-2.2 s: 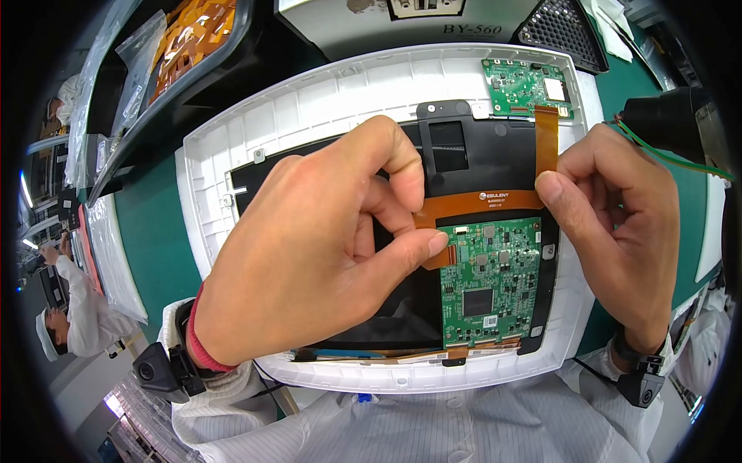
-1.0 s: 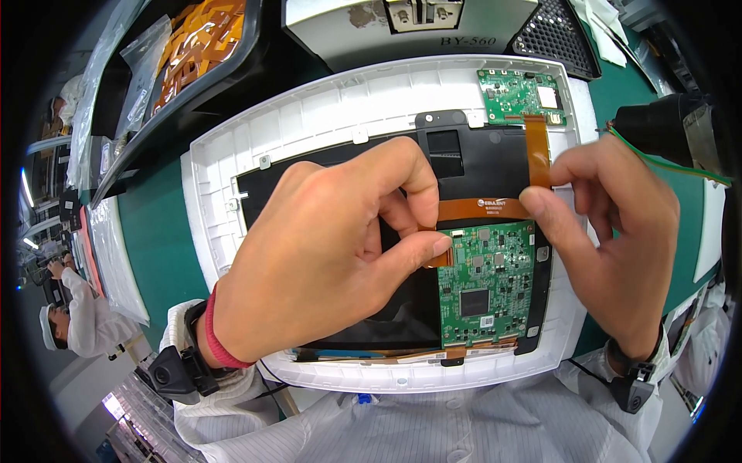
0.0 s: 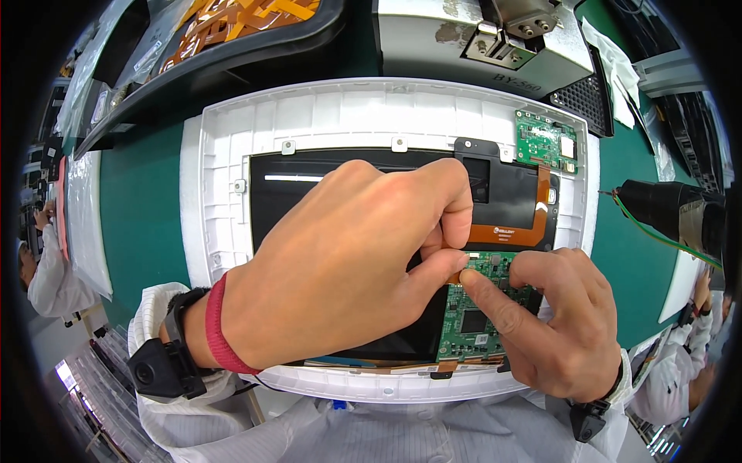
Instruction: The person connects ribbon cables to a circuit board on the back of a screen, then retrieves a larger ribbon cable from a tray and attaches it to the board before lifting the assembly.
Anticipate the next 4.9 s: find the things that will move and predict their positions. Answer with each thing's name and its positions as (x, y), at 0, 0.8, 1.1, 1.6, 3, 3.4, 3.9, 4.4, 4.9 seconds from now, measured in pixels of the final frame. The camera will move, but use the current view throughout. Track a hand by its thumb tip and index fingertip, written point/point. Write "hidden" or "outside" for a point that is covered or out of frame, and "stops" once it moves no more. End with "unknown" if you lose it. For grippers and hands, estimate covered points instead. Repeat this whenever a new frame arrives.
orange flat ribbon cable: (510, 235) (504, 234) (506, 231) (506, 234) (497, 238) (498, 237) (493, 234) (492, 241) (495, 243)
left hand: (448, 254)/(437, 236) (444, 254)/(425, 239) (444, 248)/(428, 234) (447, 250)/(428, 236) (495, 228)/(487, 196) (494, 220)/(483, 187) (471, 168)/(502, 146) (456, 169)/(504, 152) (461, 172)/(503, 152)
right hand: (513, 311)/(468, 278) (497, 321)/(463, 273) (488, 306)/(458, 277) (516, 312)/(474, 275) (549, 220)/(555, 188) (535, 222)/(539, 198) (539, 224)/(540, 188) (535, 223)/(536, 194) (547, 221)/(544, 186)

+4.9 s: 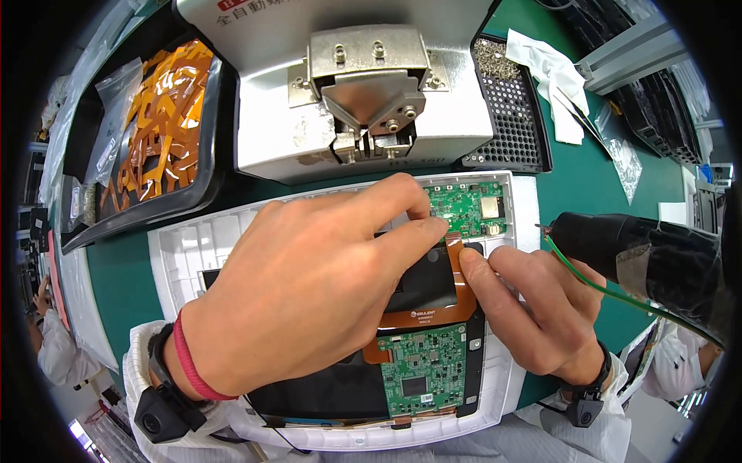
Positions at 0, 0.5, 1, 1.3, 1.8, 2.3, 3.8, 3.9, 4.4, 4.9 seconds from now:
orange flat ribbon cable: (431, 316) (432, 316) (433, 314) (432, 312) (434, 312) (434, 312) (433, 312) (427, 312) (414, 304) (414, 304)
left hand: (387, 259)/(426, 231) (387, 259)/(426, 230) (389, 259)/(425, 228) (389, 259)/(425, 231) (388, 259)/(424, 231) (382, 265)/(433, 240) (382, 268)/(430, 241) (382, 267)/(427, 238) (280, 307)/(282, 289) (168, 274)/(156, 280)
right hand: (490, 279)/(474, 256) (490, 281)/(470, 258) (478, 275)/(475, 252) (482, 260)/(481, 255) (477, 254)/(480, 257) (473, 256)/(479, 254) (464, 274)/(482, 269) (464, 273)/(482, 267) (495, 320)/(516, 313) (496, 302)/(510, 304)

